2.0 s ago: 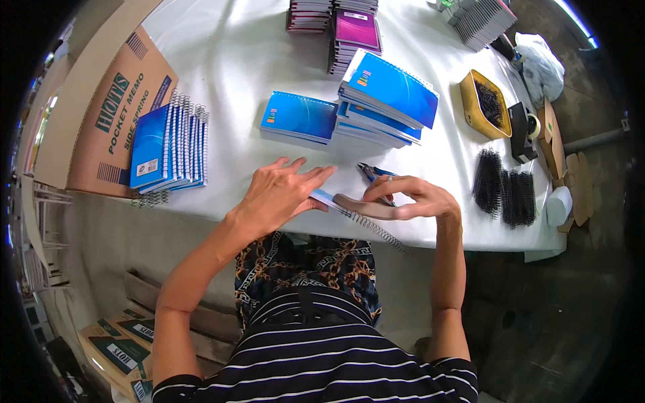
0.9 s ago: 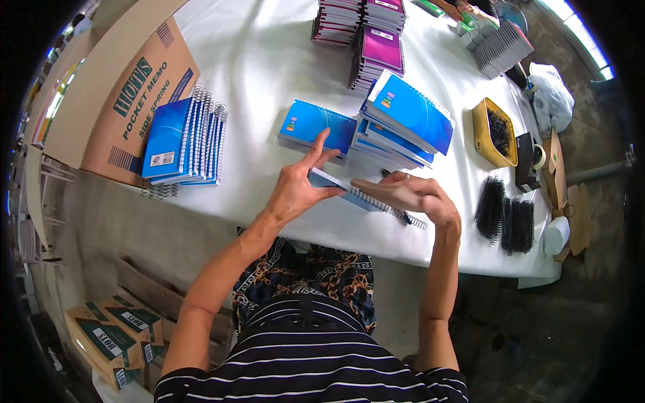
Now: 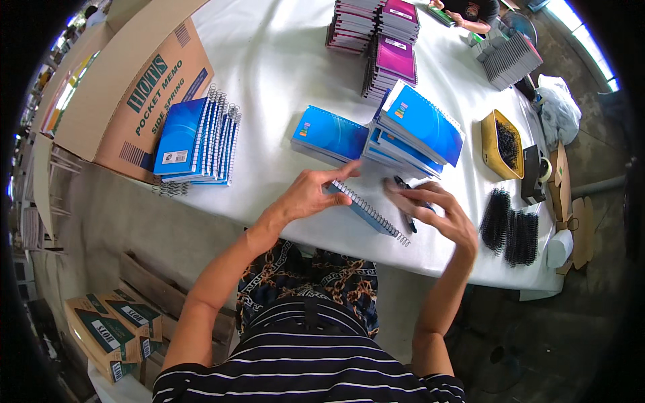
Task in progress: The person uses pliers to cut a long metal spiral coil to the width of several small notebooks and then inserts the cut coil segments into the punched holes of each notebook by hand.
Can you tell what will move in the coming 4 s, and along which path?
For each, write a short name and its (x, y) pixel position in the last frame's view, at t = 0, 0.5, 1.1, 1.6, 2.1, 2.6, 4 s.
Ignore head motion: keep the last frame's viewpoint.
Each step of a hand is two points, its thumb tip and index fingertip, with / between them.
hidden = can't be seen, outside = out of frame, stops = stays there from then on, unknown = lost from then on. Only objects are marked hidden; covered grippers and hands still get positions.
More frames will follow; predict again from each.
blue pocket notebook: (361, 208) (339, 183) (336, 180) (258, 122) (224, 138) (199, 139) (178, 137)
blue pocket notebook: (331, 132) (331, 132) (331, 132) (331, 132) (331, 132) (331, 132) (331, 210)
blue-handled pliers: (409, 201) (410, 195) (347, 234) (383, 202) (391, 196) stops
brown rubbing pad: (401, 198) (460, 204) stops
black spiral coil: (371, 212) (348, 180) (345, 184) (271, 128) (211, 140) (224, 129) (202, 133)
left hand: (352, 206)/(358, 163) (337, 205)/(347, 174) (332, 206)/(341, 168) (252, 158)/(254, 112) (170, 151)/(196, 90) (176, 129)/(174, 110) (326, 211)/(308, 142)
right hand: (415, 211)/(406, 195) (398, 210)/(409, 187) (342, 243)/(341, 221) (382, 205)/(382, 187) (242, 161)/(240, 120) (273, 143)/(273, 123) (339, 215)/(347, 202)

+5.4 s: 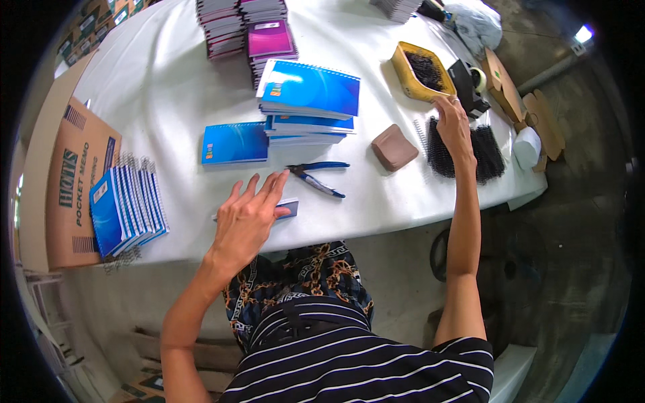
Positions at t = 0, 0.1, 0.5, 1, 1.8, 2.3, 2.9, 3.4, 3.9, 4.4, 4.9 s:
blue pocket notebook: (264, 211) (260, 212) (259, 212) (255, 215) (256, 214) (258, 223) (258, 213) (260, 197) (246, 208) (268, 198) (273, 197)
brown rubbing pad: (394, 148) (394, 148) (394, 148) (394, 148) (394, 148) (393, 147) (308, 204) (305, 189) (302, 203) (297, 181) (287, 175)
black spiral coil: (440, 113) (404, 122) (320, 194) (315, 199) (329, 194) (334, 237) (330, 220) (324, 201) (316, 214) (314, 204) (300, 196)
left hand: (288, 209)/(285, 171) (284, 210)/(285, 170) (286, 211)/(290, 170) (290, 213)/(299, 171) (288, 214)/(298, 180) (287, 234)/(307, 214) (278, 221)/(279, 179) (277, 206)/(275, 156) (258, 213)/(267, 183) (269, 202)/(244, 140) (266, 200)/(246, 144)
right hand: (436, 107)/(433, 99) (384, 140)/(381, 126) (310, 201)/(306, 192) (313, 202)/(311, 189) (303, 208)/(307, 192) (389, 173)/(395, 146) (339, 212)/(314, 198) (327, 194)/(305, 185) (330, 209)/(306, 197) (308, 185)/(304, 179) (310, 170)/(288, 175)

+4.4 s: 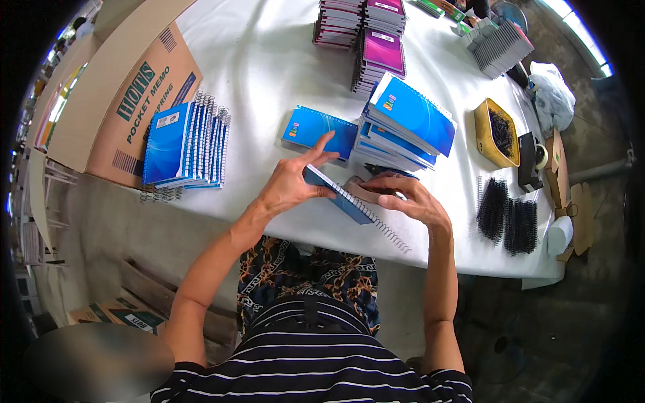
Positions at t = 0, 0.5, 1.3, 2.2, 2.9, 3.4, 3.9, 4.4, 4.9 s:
blue pocket notebook: (339, 195) (342, 196) (343, 193) (309, 167) (311, 176) (303, 180) (166, 136) (170, 139) (170, 139)
blue pocket notebook: (321, 132) (321, 132) (321, 132) (321, 132) (321, 132) (321, 132) (321, 132) (323, 130) (341, 201)
blue-handled pliers: (384, 171) hidden hidden (385, 177) (343, 222) (334, 235) (395, 197) stops
brown rubbing pad: (369, 191) (368, 182) (449, 208) stops
black spiral coil: (373, 218) (362, 205) (361, 193) (319, 169) (324, 180) (320, 183) (188, 129) (193, 132) (193, 132)
left hand: (334, 199)/(332, 133) (329, 196)/(332, 137) (327, 189)/(346, 158) (316, 193)/(315, 151) (322, 203)/(316, 164) (311, 203)/(312, 163) (185, 169)/(175, 123) (255, 190)/(269, 174) (313, 204)/(318, 151)
right hand: (380, 199)/(370, 191) (392, 187)/(363, 182) (344, 198)/(355, 182) (378, 195)/(396, 171) (339, 231)/(352, 204) (335, 225)/(337, 240) (355, 189)/(357, 169) (329, 167)/(323, 149) (355, 217)/(365, 193)

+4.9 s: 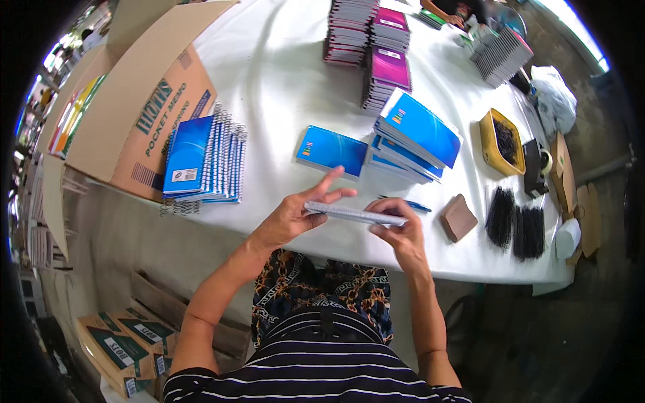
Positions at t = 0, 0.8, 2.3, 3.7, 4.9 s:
blue pocket notebook: (355, 214) (344, 218) (344, 214) (338, 211) (334, 218)
black spiral coil: hidden hidden (399, 220) (397, 223) (395, 241)
left hand: (329, 217)/(332, 167) (357, 228)/(365, 178) (360, 225)/(379, 192) (360, 222)/(383, 195) (359, 230)/(375, 204)
right hand: (368, 229)/(377, 206) (347, 228)/(354, 215) (388, 219)/(385, 209) (381, 223)/(385, 213) (372, 234)/(379, 226)

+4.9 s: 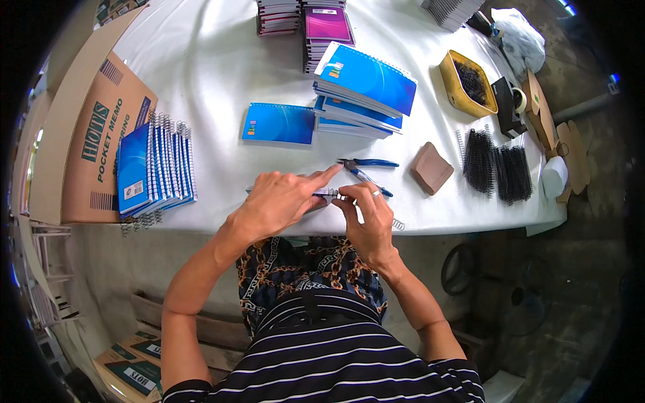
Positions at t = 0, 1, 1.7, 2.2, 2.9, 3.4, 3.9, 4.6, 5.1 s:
blue pocket notebook: (292, 194) (294, 193) (304, 185) (299, 176) (313, 174) (311, 172) (313, 178) (287, 152) (288, 151)
blue-handled pliers: (364, 171) (364, 171) (364, 171) (364, 171) (364, 171) (364, 171) (364, 171) (317, 202) (305, 199)
brown rubbing pad: (431, 168) (340, 187) (332, 170) (330, 164) (307, 160) (317, 157) (413, 163) (435, 162) (435, 162)
black spiral coil: (363, 206) (354, 207) (347, 187) (342, 182) (329, 178) (323, 171) (325, 177) (297, 154) (302, 153)
left hand: (322, 202)/(334, 170) (305, 207)/(311, 165) (300, 189)/(301, 130) (296, 181)/(278, 128) (292, 177)/(279, 125) (290, 171)/(274, 120) (294, 180)/(303, 150) (300, 179)/(288, 143) (297, 178)/(291, 142)
right hand: (337, 203)/(342, 193) (365, 199)/(344, 185) (346, 174)/(334, 168) (336, 171)/(326, 163) (323, 161)/(316, 153) (325, 156)/(319, 150) (420, 175)/(416, 160) (325, 212)/(321, 185) (309, 206)/(305, 193)

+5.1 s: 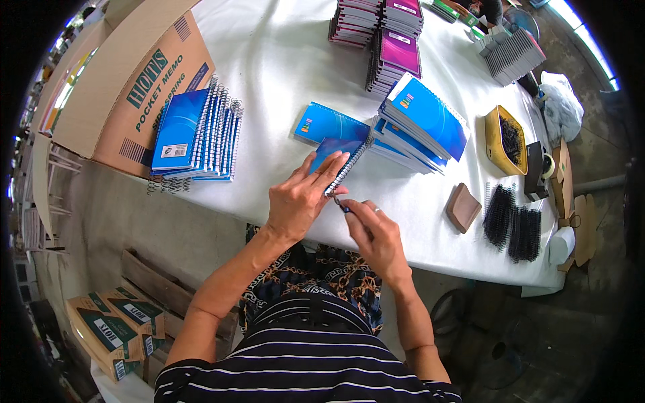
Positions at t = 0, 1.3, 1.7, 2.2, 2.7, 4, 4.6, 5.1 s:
blue pocket notebook: (337, 161) (180, 132) (173, 130) stops
blue pocket notebook: (332, 124) (332, 124) (330, 131) (323, 118) (342, 195) (336, 196) stops
blue-handled pliers: (350, 212) (402, 192) stops
black spiral coil: (348, 166) (213, 121) (198, 124) stops
black spiral coil: hidden hidden hidden hidden hidden (486, 193) (396, 204) (393, 207)
left hand: (338, 188)/(345, 154) (164, 134)/(165, 110) (167, 140)/(166, 105) (276, 157)/(253, 101) (326, 203)/(331, 158) (357, 208)/(373, 175) (365, 209)/(379, 178) (362, 207)/(384, 175)
right hand: (345, 218)/(344, 206) (198, 156)/(186, 134) (329, 130)/(333, 112) (320, 120)/(324, 103) (360, 213)/(366, 192) (470, 188)/(467, 183) (379, 208)/(382, 198) (384, 209)/(388, 196)

